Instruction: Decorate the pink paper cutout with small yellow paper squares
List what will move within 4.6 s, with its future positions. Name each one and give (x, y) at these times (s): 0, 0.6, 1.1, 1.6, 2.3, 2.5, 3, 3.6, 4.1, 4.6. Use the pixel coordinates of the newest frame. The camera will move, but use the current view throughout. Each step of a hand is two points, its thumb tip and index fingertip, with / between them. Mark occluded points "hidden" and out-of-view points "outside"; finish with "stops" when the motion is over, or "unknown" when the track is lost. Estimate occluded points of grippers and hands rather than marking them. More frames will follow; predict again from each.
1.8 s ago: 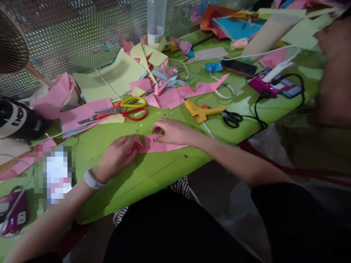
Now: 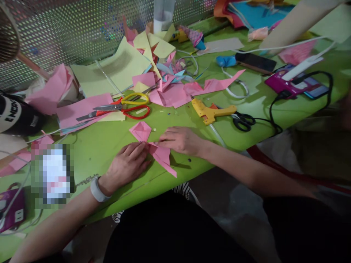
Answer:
left hand: (149, 161)/(149, 152) (152, 162)/(149, 143) (160, 166)/(153, 144) (160, 165)/(158, 139) (152, 142)/(155, 141) (152, 141)/(154, 141) (150, 145)/(154, 142) (148, 156)/(150, 144) (166, 170)/(156, 146) (168, 172)/(159, 146)
right hand: (162, 143)/(154, 147) (163, 141)/(155, 146) (161, 139)/(159, 137) (160, 140)/(163, 138) (159, 140)/(161, 138) (160, 139)/(161, 138) (161, 140)/(158, 142) (165, 142)/(160, 146) (165, 142)/(159, 145) (169, 144)/(162, 145)

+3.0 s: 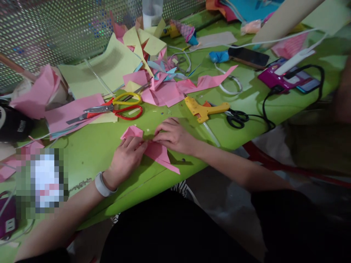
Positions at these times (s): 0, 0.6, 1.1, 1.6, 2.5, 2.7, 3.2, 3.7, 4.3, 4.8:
left hand: (143, 146)/(148, 143) (141, 158)/(143, 146) (159, 171)/(150, 147) (162, 174)/(152, 147) (162, 175)/(148, 146) (162, 176)/(146, 146) (162, 176)/(145, 149) (139, 144)/(132, 156) (148, 153)/(140, 160) (149, 151)/(137, 161)
right hand: (155, 141)/(152, 143) (158, 143)/(153, 147) (158, 143)/(153, 146) (162, 145)/(155, 146) (154, 145)/(151, 135) (149, 142)/(156, 146) (151, 146)/(164, 141) (151, 149)/(161, 147) (151, 150)/(160, 149) (146, 145)/(159, 149)

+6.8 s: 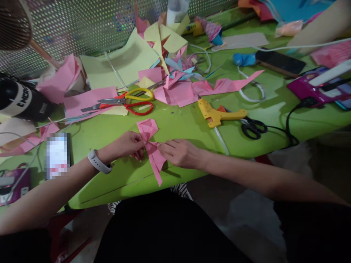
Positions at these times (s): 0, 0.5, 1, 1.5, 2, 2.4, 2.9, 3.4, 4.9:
pink paper glasses cutout: (151, 145) (151, 145) (151, 145) (151, 145) (152, 145) (151, 146) (151, 146) (149, 146) (123, 140)
left hand: (150, 145)/(146, 150) (149, 144)/(145, 149) (150, 144)/(145, 149) (150, 144)/(145, 150) (154, 144)/(146, 151) (150, 145)/(145, 151) (149, 145)/(144, 152) (142, 139)/(138, 148) (106, 142)/(98, 126)
right hand: (162, 149)/(160, 149) (162, 150)/(164, 153) (163, 150)/(165, 152) (162, 149)/(165, 152) (162, 150)/(163, 152) (162, 150)/(163, 152) (162, 154)/(165, 153) (161, 158)/(158, 151) (139, 132)/(139, 131)

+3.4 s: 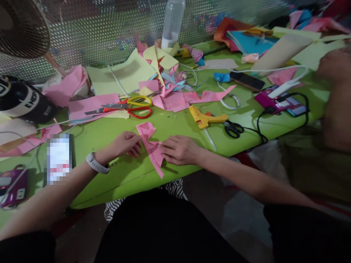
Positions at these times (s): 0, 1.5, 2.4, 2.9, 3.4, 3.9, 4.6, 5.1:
pink paper glasses cutout: (150, 145) (126, 140) (126, 141) (123, 136) (122, 131) (120, 130) (120, 128) (122, 134)
left hand: (144, 138)/(141, 147) (110, 141)/(104, 126) (115, 141)/(109, 140) (110, 136)/(112, 136) (103, 134)/(110, 138) (100, 133)/(105, 135) (101, 134)/(105, 134) (109, 131)/(110, 121)
right hand: (161, 155)/(158, 150) (140, 133)/(140, 132) (135, 135)/(141, 133) (133, 130)/(135, 124) (136, 126)/(140, 125) (136, 124)/(138, 125) (135, 122)/(136, 124) (135, 129)/(132, 106)

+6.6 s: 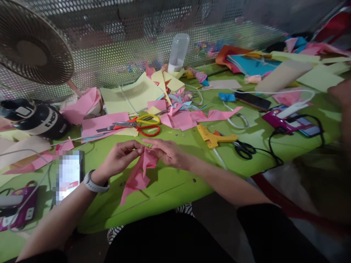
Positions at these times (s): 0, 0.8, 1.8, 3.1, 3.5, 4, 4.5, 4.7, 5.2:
pink paper glasses cutout: (141, 168) (135, 167) (144, 162) (144, 168) (144, 168) (144, 170) (145, 170) (143, 166) (139, 143)
left hand: (145, 151)/(145, 154) (145, 147)/(144, 150) (144, 146)/(148, 140) (144, 148)/(144, 149) (141, 144)/(142, 148) (145, 150)/(145, 151) (147, 154)/(143, 159) (144, 149)/(143, 154) (128, 153)/(131, 154)
right hand: (150, 153)/(139, 141) (151, 149)/(143, 134) (153, 141)/(146, 135) (148, 147)/(143, 142) (148, 146)/(143, 141) (148, 148)/(143, 142) (148, 147)/(144, 142) (148, 144)/(145, 139) (159, 129)/(156, 128)

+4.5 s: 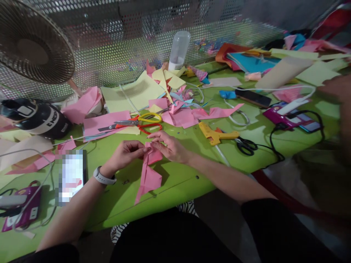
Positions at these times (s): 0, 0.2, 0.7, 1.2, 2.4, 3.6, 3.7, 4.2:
pink paper glasses cutout: (149, 167) (147, 164) (142, 140) (119, 163) (126, 151) (115, 141) (114, 141) (112, 145)
left hand: (151, 151)/(146, 156) (147, 146)/(146, 151) (131, 151)/(134, 152) (106, 148)/(109, 135) (121, 153)/(119, 156) (100, 145)/(98, 138) (94, 143)/(92, 137) (97, 152)/(98, 148)
right hand: (151, 144)/(147, 139) (151, 141)/(147, 136) (162, 126)/(158, 125) (145, 156)/(139, 138) (135, 144)/(134, 130) (158, 108)/(149, 106) (158, 110)/(150, 110) (160, 98)/(158, 99)

